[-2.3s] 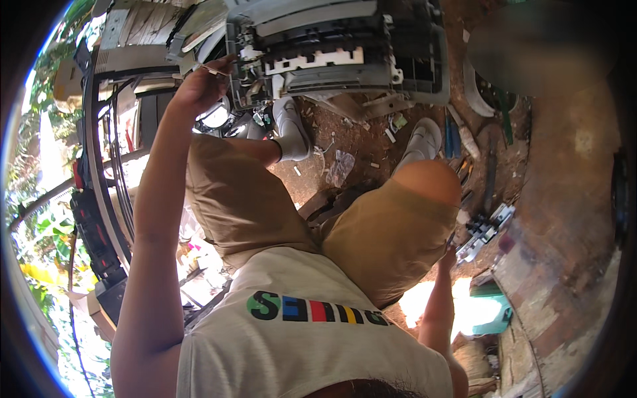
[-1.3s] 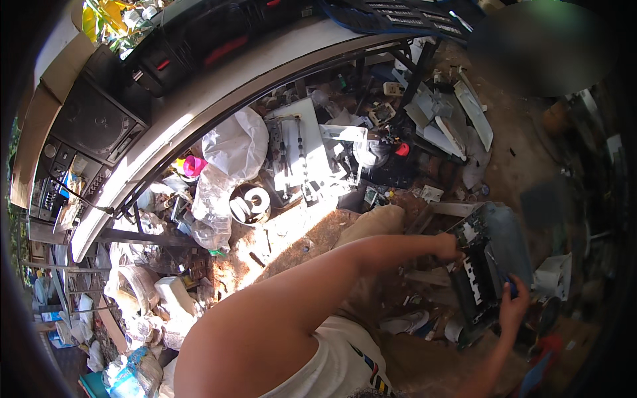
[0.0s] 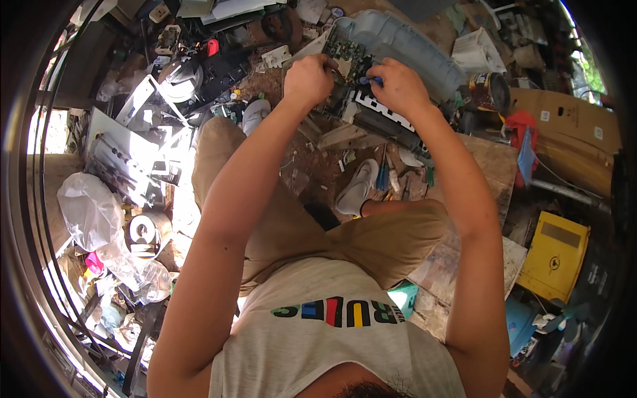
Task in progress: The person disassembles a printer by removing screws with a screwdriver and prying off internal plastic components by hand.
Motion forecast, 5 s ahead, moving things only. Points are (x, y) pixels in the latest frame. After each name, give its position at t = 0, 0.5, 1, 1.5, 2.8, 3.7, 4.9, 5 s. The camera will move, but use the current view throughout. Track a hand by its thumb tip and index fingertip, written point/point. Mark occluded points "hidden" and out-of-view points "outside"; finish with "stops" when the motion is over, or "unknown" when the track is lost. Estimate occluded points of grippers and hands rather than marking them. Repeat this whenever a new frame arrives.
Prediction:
left hand: (327, 71)/(333, 68) (329, 63)/(332, 60) (341, 79)/(345, 71) (335, 72)/(337, 66) (330, 105)/(317, 84) (323, 76)/(319, 71) (328, 79)/(320, 75) (328, 79)/(320, 75)
right hand: (376, 84)/(371, 77) (376, 83)/(374, 76) (373, 85)/(386, 81) (364, 75)/(378, 80) (383, 77)/(380, 68) (375, 84)/(373, 78) (357, 83)/(357, 68) (360, 82)/(362, 69)

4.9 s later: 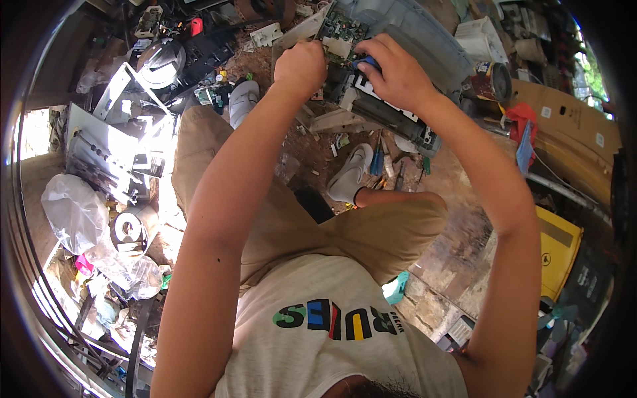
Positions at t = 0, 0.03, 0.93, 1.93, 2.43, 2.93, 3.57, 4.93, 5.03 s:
blue-handled screwdriver: (367, 63) (369, 62) (365, 61) (368, 67) (337, 34) (392, 20) (396, 22) (375, 9) (367, 12)
small black plastic part: hidden hidden hidden (361, 52) (349, 23) (415, 14) hidden hidden hidden
left hand: (324, 60)/(315, 55) (324, 60)/(315, 55) (323, 62)/(313, 55) (325, 62)/(315, 55) (322, 68)/(316, 60) (333, 109)/(333, 85) (304, 68)/(293, 62) (300, 71)/(295, 64) (300, 72)/(296, 64)
right hand: (359, 67)/(361, 50) (363, 66)/(365, 51) (376, 63)/(367, 39) (373, 65)/(367, 47) (346, 35)/(350, 7) (398, 10)/outside (398, 22)/(411, 12) (384, 15)/(376, 9) (384, 16)/(379, 10)

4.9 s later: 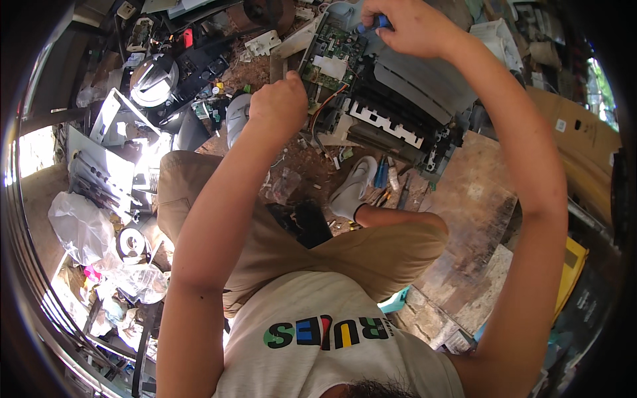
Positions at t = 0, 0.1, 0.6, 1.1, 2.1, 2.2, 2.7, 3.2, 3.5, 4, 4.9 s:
blue-handled screwdriver: (372, 24) (364, 25) (368, 29) (356, 17) (376, 16) (361, 22) (355, 23) (356, 15) hidden hidden hidden
gray opened printer: (390, 90) (390, 88) (394, 89) (394, 88) (392, 87) (393, 88) (392, 90) (399, 98) (414, 98) (426, 108) (406, 96)
left hand: (290, 97)/(286, 87) (290, 99)/(286, 87) (294, 94)/(292, 83) (292, 94)/(290, 82) (290, 95)/(288, 83) (291, 96)/(289, 83) (288, 93)/(285, 85) (281, 92)/(279, 74) (275, 91)/(276, 68) (282, 40)/(279, 26) (295, 14)/(296, 0)
right hand: (383, 31)/(374, 23) (384, 31)/(378, 23) (388, 39)/(392, 35) (361, 11)/outside (376, 22)/(363, 6) (362, 22)/(349, 5) (369, 16)/(358, 1) (364, 19)/(344, 6) (323, 6)/outside outside (373, 14)/outside

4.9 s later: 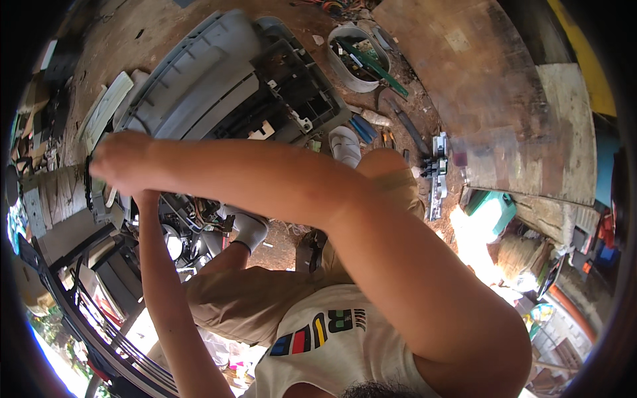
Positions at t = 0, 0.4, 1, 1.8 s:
blue-handled screwdriver: hidden (200, 109) (208, 116) (204, 133)
gray opened printer: (229, 109) (200, 141) stops
left hand: (149, 163)/(141, 156) (142, 170)/(139, 166) (167, 158)/(159, 148) (189, 218)/(175, 205)
right hand: (119, 179)/(113, 173) (216, 91)/(209, 73) (227, 99)/(217, 82) (201, 127)/(188, 122)

